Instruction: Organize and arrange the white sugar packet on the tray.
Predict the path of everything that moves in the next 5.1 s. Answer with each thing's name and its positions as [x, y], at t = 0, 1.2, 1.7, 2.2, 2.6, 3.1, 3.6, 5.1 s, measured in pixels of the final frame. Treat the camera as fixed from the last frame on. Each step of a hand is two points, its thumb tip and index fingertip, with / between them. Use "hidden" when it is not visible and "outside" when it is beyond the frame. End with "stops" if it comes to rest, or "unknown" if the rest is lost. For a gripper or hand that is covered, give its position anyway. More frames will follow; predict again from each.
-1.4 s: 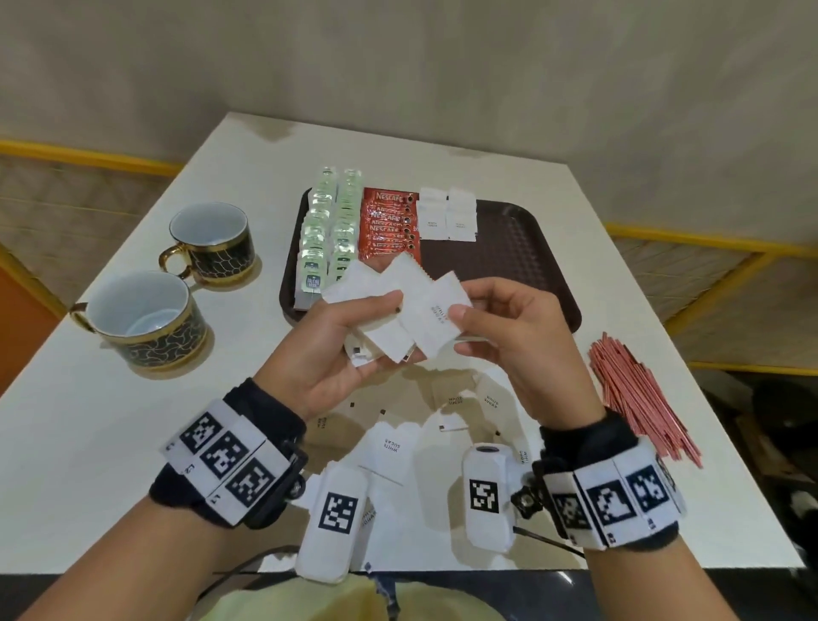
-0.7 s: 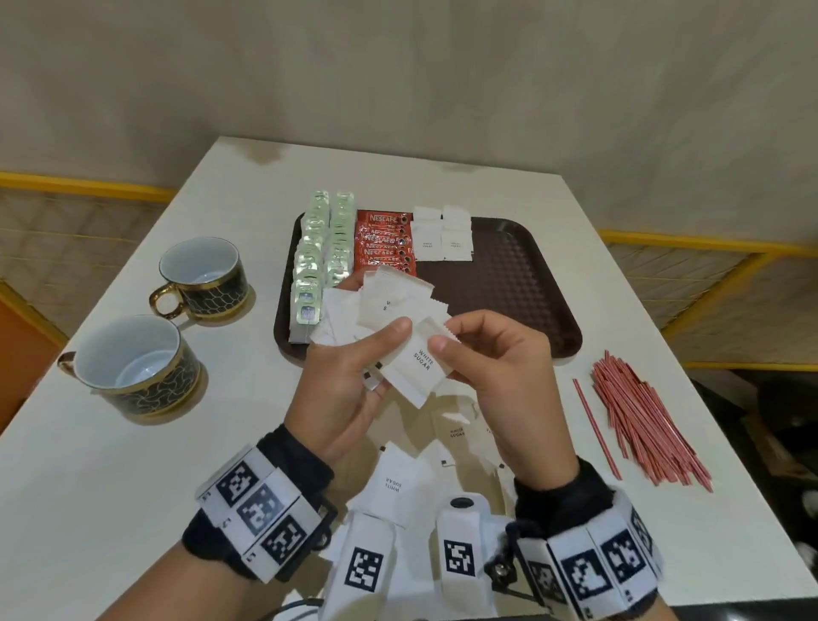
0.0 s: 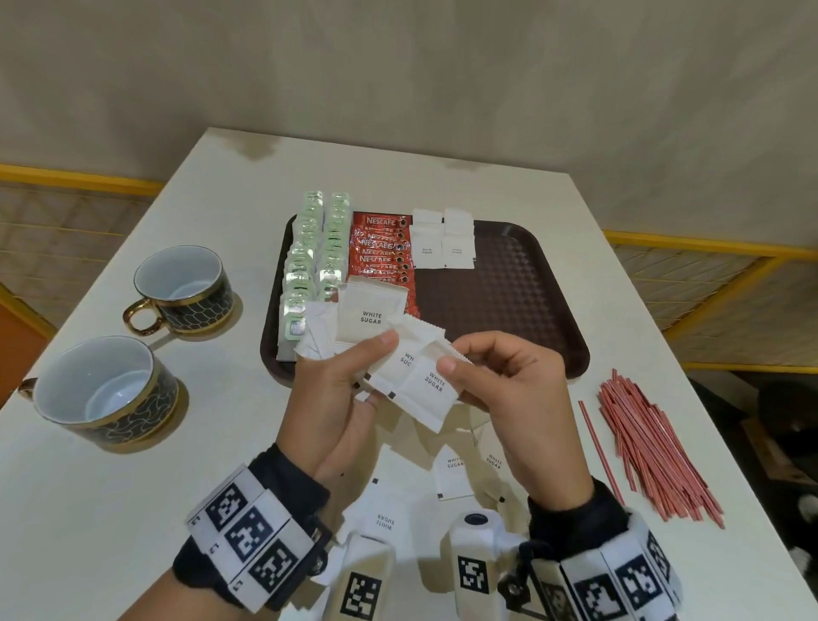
bunch of white sugar packets: [351, 327] [281, 321] [275, 339] [300, 345] [309, 357] [311, 356] [343, 265] [334, 278]
white sugar packet: [432, 385] [471, 260] [444, 251] [468, 261] [462, 257] [460, 258] hidden [465, 264]
white sugar packet: [401, 355] [456, 269] [426, 252] [429, 254] [429, 254] [429, 254] hidden hidden
white sugar packet: hidden [319, 341] [307, 361] [333, 370] [340, 382] [343, 381] [387, 290] [438, 258]
left hand: [397, 340]/[380, 293] [278, 309]/[284, 306] [290, 329]/[281, 314] [318, 331]/[301, 310] [327, 342]/[310, 325] [331, 345]/[317, 323] [377, 268]/[370, 241] [356, 269]/[345, 243]
right hand: [442, 365]/[444, 359] [482, 251]/[482, 242] [442, 243]/[439, 236] [467, 254]/[468, 246] [460, 254]/[463, 241] [458, 255]/[448, 235] [402, 263]/[405, 260] [448, 251]/[448, 241]

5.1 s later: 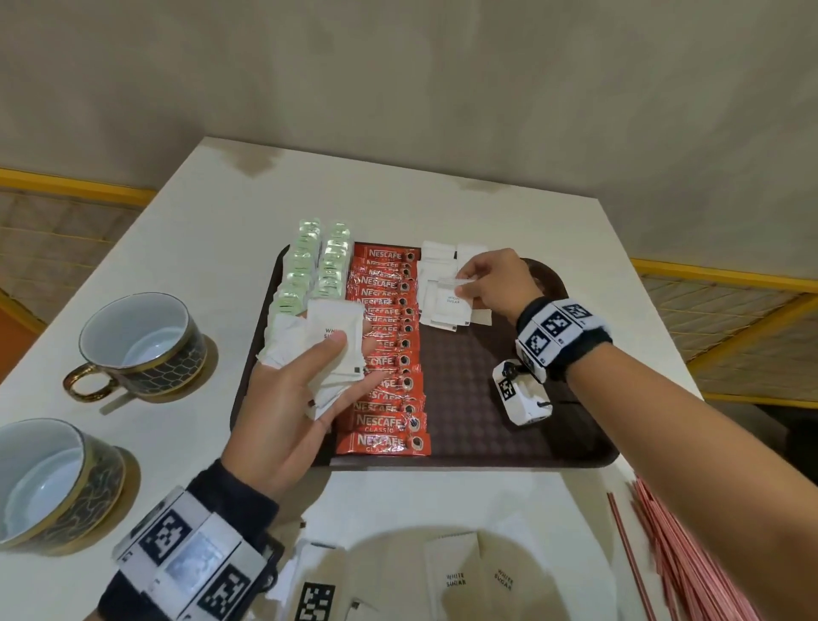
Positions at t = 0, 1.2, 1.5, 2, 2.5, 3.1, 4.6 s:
bunch of white sugar packets: [320, 346] [335, 373] [361, 364] [381, 383] [357, 370] [362, 384] [325, 398]
white sugar packet: [447, 302] [473, 307] [476, 308] hidden hidden hidden hidden
white sugar packet: [336, 333] [350, 357] [384, 343] [496, 301] [475, 361] [437, 362] [475, 313]
white sugar packet: hidden hidden hidden [411, 371] [400, 357] [411, 379] [442, 312]
left hand: [346, 338]/[336, 299] [355, 360]/[354, 323] [374, 351]/[380, 315] [390, 367]/[413, 330] [386, 355]/[382, 316] [409, 381]/[390, 336] [346, 381]/[351, 352]
right hand: [459, 294]/[460, 284] [482, 301]/[486, 288] [466, 237]/[469, 247] [506, 307]/[512, 291] [505, 364]/[511, 358] [460, 364]/[468, 368] [481, 305]/[486, 296]

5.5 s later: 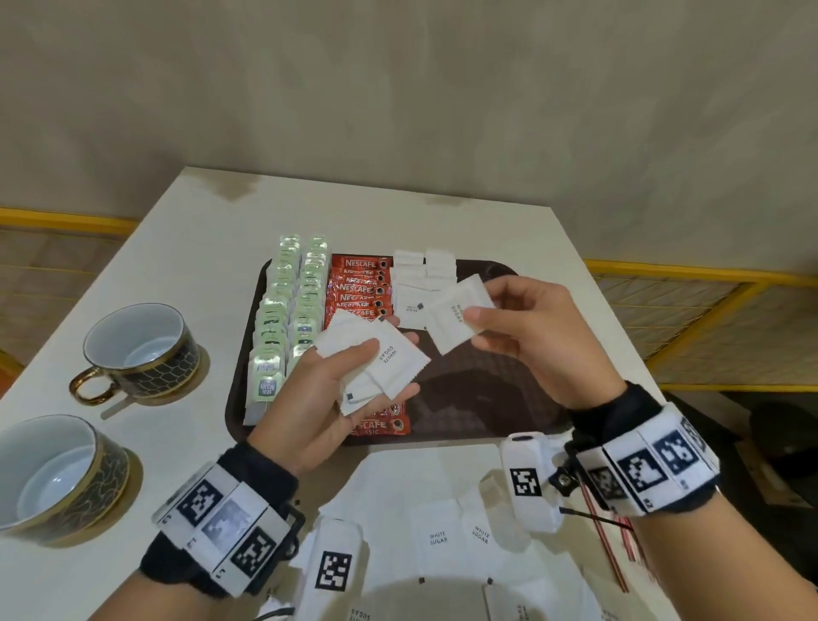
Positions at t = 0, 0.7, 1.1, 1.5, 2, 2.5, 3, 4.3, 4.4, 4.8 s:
bunch of white sugar packets: [368, 359] [378, 368] [368, 363] [367, 376] [322, 393] [313, 403] [339, 392] [359, 362] [361, 367] [332, 385]
white sugar packet: [458, 314] [449, 372] [419, 349] [395, 338] [418, 316] [438, 308] [448, 316] [447, 317] [447, 317] hidden
white sugar packet: [395, 360] [413, 359] [402, 334] [386, 337] [407, 320] [410, 315] [410, 315] [410, 315] [410, 315] hidden
white sugar packet: hidden hidden hidden hidden hidden hidden [349, 400] [416, 391] [404, 398] [437, 335]
white sugar packet: hidden hidden hidden hidden hidden hidden hidden [391, 359] [394, 363] [425, 332]
left hand: [382, 345]/[394, 320] [412, 350]/[414, 327] [403, 348]/[404, 321] [395, 354]/[396, 335] [342, 370]/[353, 356] [330, 377]/[341, 361] [350, 370]/[363, 351] [389, 362]/[382, 338] [399, 366]/[390, 345] [343, 357]/[351, 352]
right hand: [467, 311]/[465, 303] [440, 357]/[443, 349] [441, 342]/[443, 343] [415, 330]/[420, 332] [430, 309]/[434, 303] [444, 299]/[450, 296] [446, 293]/[451, 286] [430, 368]/[432, 365] [417, 373]/[422, 373] [449, 324]/[454, 321]

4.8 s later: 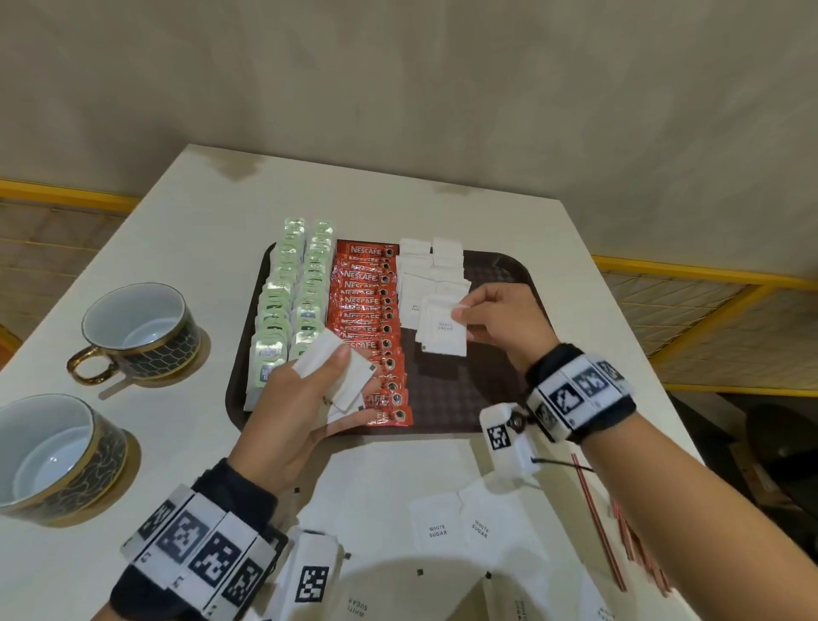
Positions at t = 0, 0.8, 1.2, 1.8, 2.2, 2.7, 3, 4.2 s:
bunch of white sugar packets: [336, 374] [324, 376] [333, 374] [375, 374] [424, 314] [422, 325] stops
white sugar packet: [444, 327] [464, 323] [455, 319] hidden hidden hidden hidden hidden
white sugar packet: hidden hidden [340, 361] [456, 318] [477, 326] [452, 324] [463, 325] [457, 329]
left hand: [348, 346]/[355, 341] [334, 348]/[333, 337] [333, 354]/[338, 335] [382, 367]/[407, 346] [431, 292]/[439, 291] [423, 304]/[437, 303] [428, 310]/[437, 286] [388, 482]/[420, 468]
right hand: [456, 316]/[461, 313] [481, 317]/[484, 311] [469, 307]/[477, 300] [467, 320]/[468, 320] [493, 334]/[509, 328] [466, 333]/[474, 324] [483, 324]/[497, 324] [436, 546]/[416, 543]

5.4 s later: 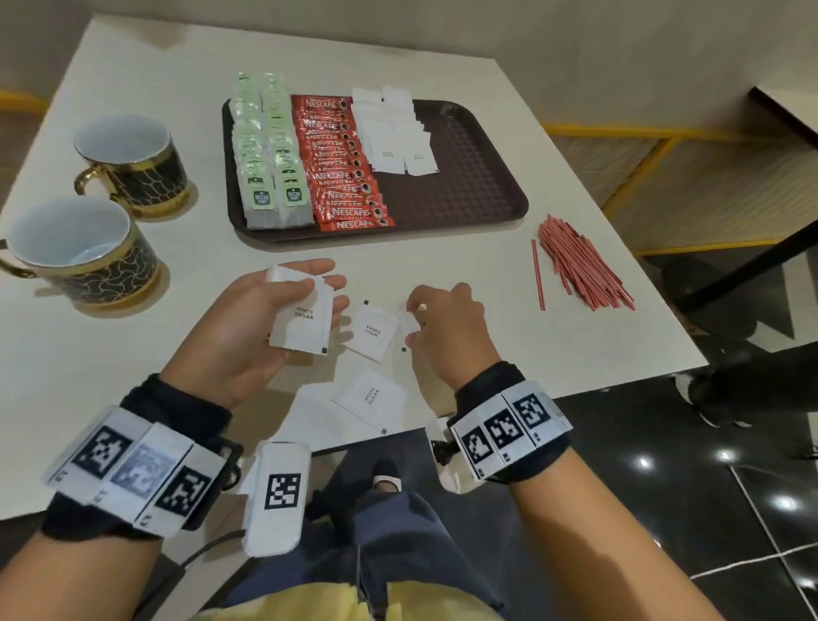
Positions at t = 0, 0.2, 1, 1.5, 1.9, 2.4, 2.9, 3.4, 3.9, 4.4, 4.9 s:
stack of white sugar packets: [302, 311] [294, 315] [301, 309] [218, 310] [204, 301] [157, 308] [252, 295] [259, 290] [321, 248] [385, 163] [391, 154]
white sugar packet: [412, 323] [416, 318] [309, 318] hidden hidden hidden hidden hidden hidden hidden hidden
white sugar packet: [372, 332] [372, 332] [372, 332] [346, 282] [226, 272] [172, 286] hidden hidden hidden hidden hidden
white sugar packet: hidden hidden hidden [283, 302] [283, 302] [283, 326] [247, 265] hidden hidden hidden hidden
white sugar packet: [372, 397] [372, 397] [372, 397] [372, 397] [372, 397] [372, 397] [372, 397] [370, 387] [413, 255] [459, 167] [431, 165]
white sugar packet: hidden hidden hidden hidden hidden hidden hidden hidden [338, 249] [400, 165] [404, 162]
left hand: [312, 281]/[334, 265] [303, 284]/[326, 264] [316, 296]/[328, 273] [224, 289]/[227, 250] [223, 287]/[226, 257] [172, 300]/[171, 264] [224, 239]/[276, 238] [274, 268]/[282, 247] [330, 244]/[341, 219] [406, 157]/[394, 141] [415, 144]/[402, 128]
right hand: [416, 331]/[411, 304] [418, 337]/[420, 291] [339, 282]/[343, 258] [360, 283]/[349, 285] [234, 279]/[236, 231] [301, 326]/[305, 317] [278, 262]/[258, 241] [368, 410]/[383, 378] [429, 277]/[429, 251] [465, 147]/[448, 130] [437, 135]/[445, 133]

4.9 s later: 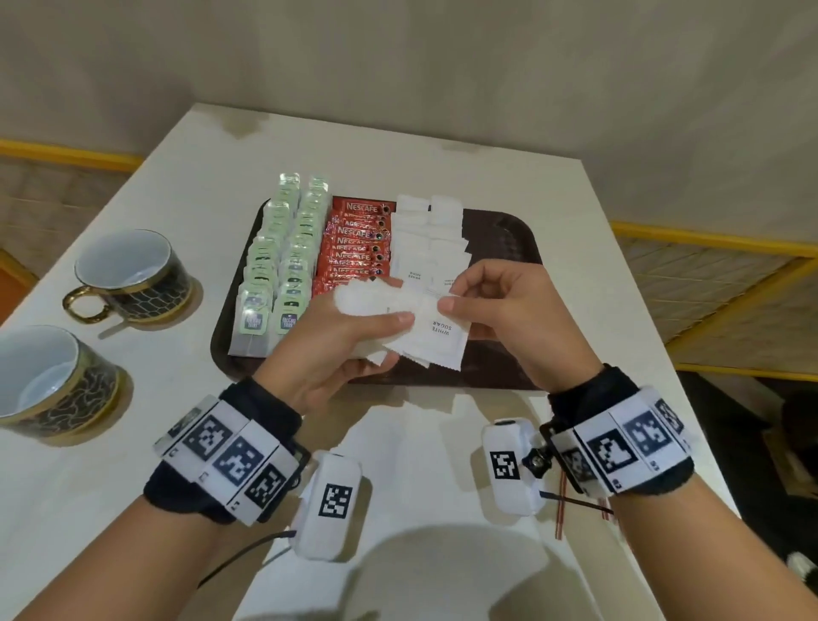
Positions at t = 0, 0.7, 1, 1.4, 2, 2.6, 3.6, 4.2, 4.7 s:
stack of white sugar packets: [381, 318] [347, 291] [356, 292] [293, 279] [287, 289] [264, 308] [283, 318] [339, 305] [356, 304]
white sugar packet: [435, 329] [428, 324] [405, 346] [409, 315] [438, 312] [419, 284] [449, 286] hidden hidden
white sugar packet: [403, 320] [378, 313] [388, 333] [392, 310] [423, 308] [412, 285] [412, 284] hidden hidden
white sugar packet: hidden hidden hidden hidden [312, 298] [292, 318] [310, 328] [363, 307] [447, 291]
left hand: [410, 314]/[405, 285] [363, 292]/[364, 265] [381, 303]/[384, 278] [320, 266]/[321, 250] [303, 271]/[300, 249] [274, 286]/[271, 267] [297, 300]/[297, 277] [335, 289]/[349, 266] [367, 299]/[383, 272]
right hand: [444, 301]/[454, 301] [437, 301]/[447, 302] [398, 330]/[407, 325] [406, 300]/[411, 294] [436, 296]/[446, 296] [423, 274]/[431, 270] [442, 266]/[450, 253] [385, 259]/[392, 266] [453, 299]/[456, 280]

